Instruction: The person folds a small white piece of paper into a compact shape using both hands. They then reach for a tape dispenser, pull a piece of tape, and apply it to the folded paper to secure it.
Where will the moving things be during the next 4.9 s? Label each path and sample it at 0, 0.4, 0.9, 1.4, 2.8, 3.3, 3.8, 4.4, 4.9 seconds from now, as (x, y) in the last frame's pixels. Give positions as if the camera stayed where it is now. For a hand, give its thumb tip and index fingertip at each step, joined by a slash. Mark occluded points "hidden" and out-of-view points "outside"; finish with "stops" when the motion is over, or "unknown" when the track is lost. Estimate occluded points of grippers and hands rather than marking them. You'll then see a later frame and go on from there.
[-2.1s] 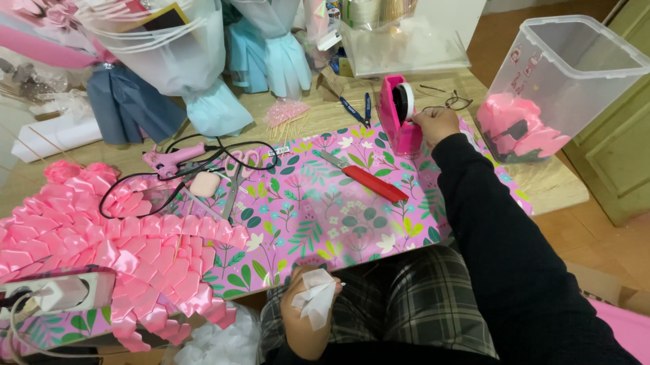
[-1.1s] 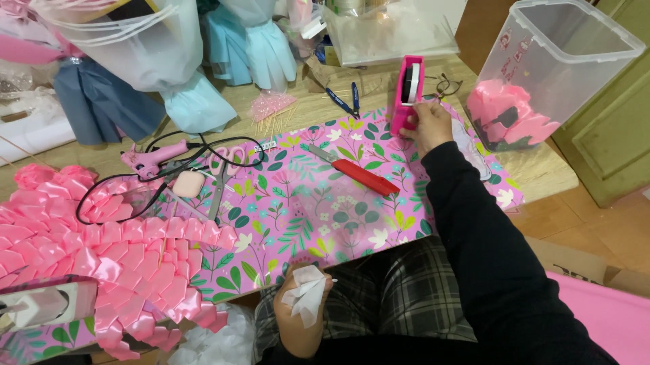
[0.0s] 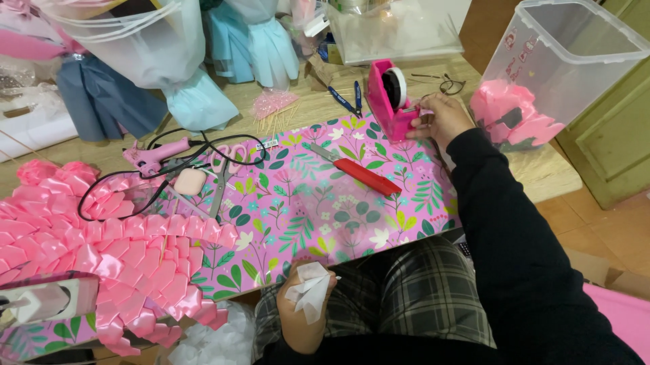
folded white paper: (310, 290) (313, 288) (310, 289) (311, 288) (321, 295) (348, 317) (360, 323) (348, 318) (348, 313)
pink tape dispenser: (391, 99) (393, 98) (395, 95) (395, 94) (409, 110) stops
small piece of clear tape: hidden hidden hidden hidden (374, 287) (382, 297) (388, 300) stops
left hand: (335, 277)/(330, 276) (338, 276)/(332, 276) (334, 277)/(328, 278) (337, 276)/(331, 275) (342, 279)/(339, 276) (370, 305)/(373, 294) (393, 319)/(392, 307) (370, 307)/(375, 305) (376, 300)/(372, 300)
right hand: (420, 104)/(421, 105) (422, 93)/(426, 105) (420, 107)/(422, 111) (419, 109)/(419, 108) (388, 299)/(394, 299) (386, 304)/(390, 303) (391, 306)/(383, 256) (390, 312)/(389, 298) (413, 310)/(398, 302)

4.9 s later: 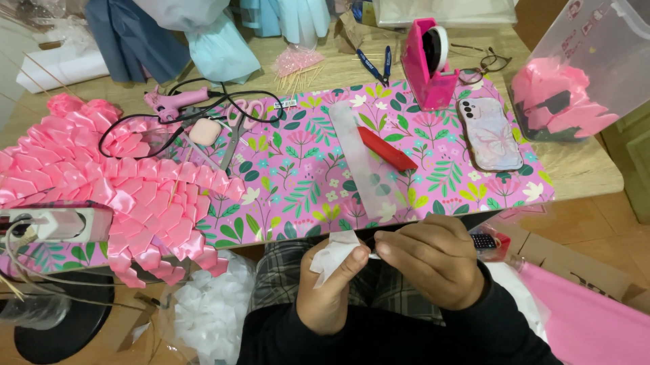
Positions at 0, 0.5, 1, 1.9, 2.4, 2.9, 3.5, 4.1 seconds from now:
small piece of clear tape: (373, 253) (375, 244) (370, 248) (371, 247) (363, 247) (359, 246) (369, 249) (376, 259)
left hand: (364, 250)/(361, 250) (361, 248)/(354, 243) (359, 249)/(356, 250) (365, 249)/(357, 242) (358, 246)/(350, 257) (354, 243)/(351, 251) (357, 245)/(357, 247) (366, 253)/(364, 258)
right hand: (396, 258)/(383, 250) (409, 221)/(408, 205) (396, 224)/(368, 230) (373, 236)/(376, 240) (373, 240)/(371, 235) (367, 249)/(365, 245) (378, 255)/(370, 256) (377, 259)/(377, 250)

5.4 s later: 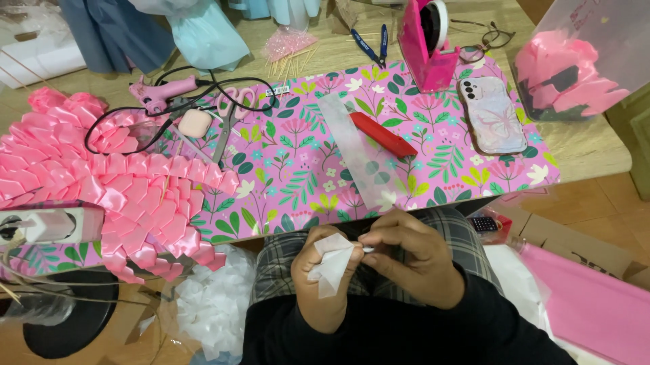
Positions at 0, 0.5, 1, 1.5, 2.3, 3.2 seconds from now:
folded white paper: (332, 263) (329, 252) (327, 256) (324, 259) (351, 262) (349, 240)
left hand: (363, 249)/(359, 245) (359, 247)/(357, 234) (356, 250)/(357, 246) (352, 250)/(350, 255) (363, 267)/(352, 226) (357, 259)/(342, 238)
right hand: (367, 256)/(363, 240) (369, 250)/(366, 242) (382, 244)/(368, 239) (361, 272)/(363, 243) (371, 263)/(373, 268) (368, 243)/(365, 238)

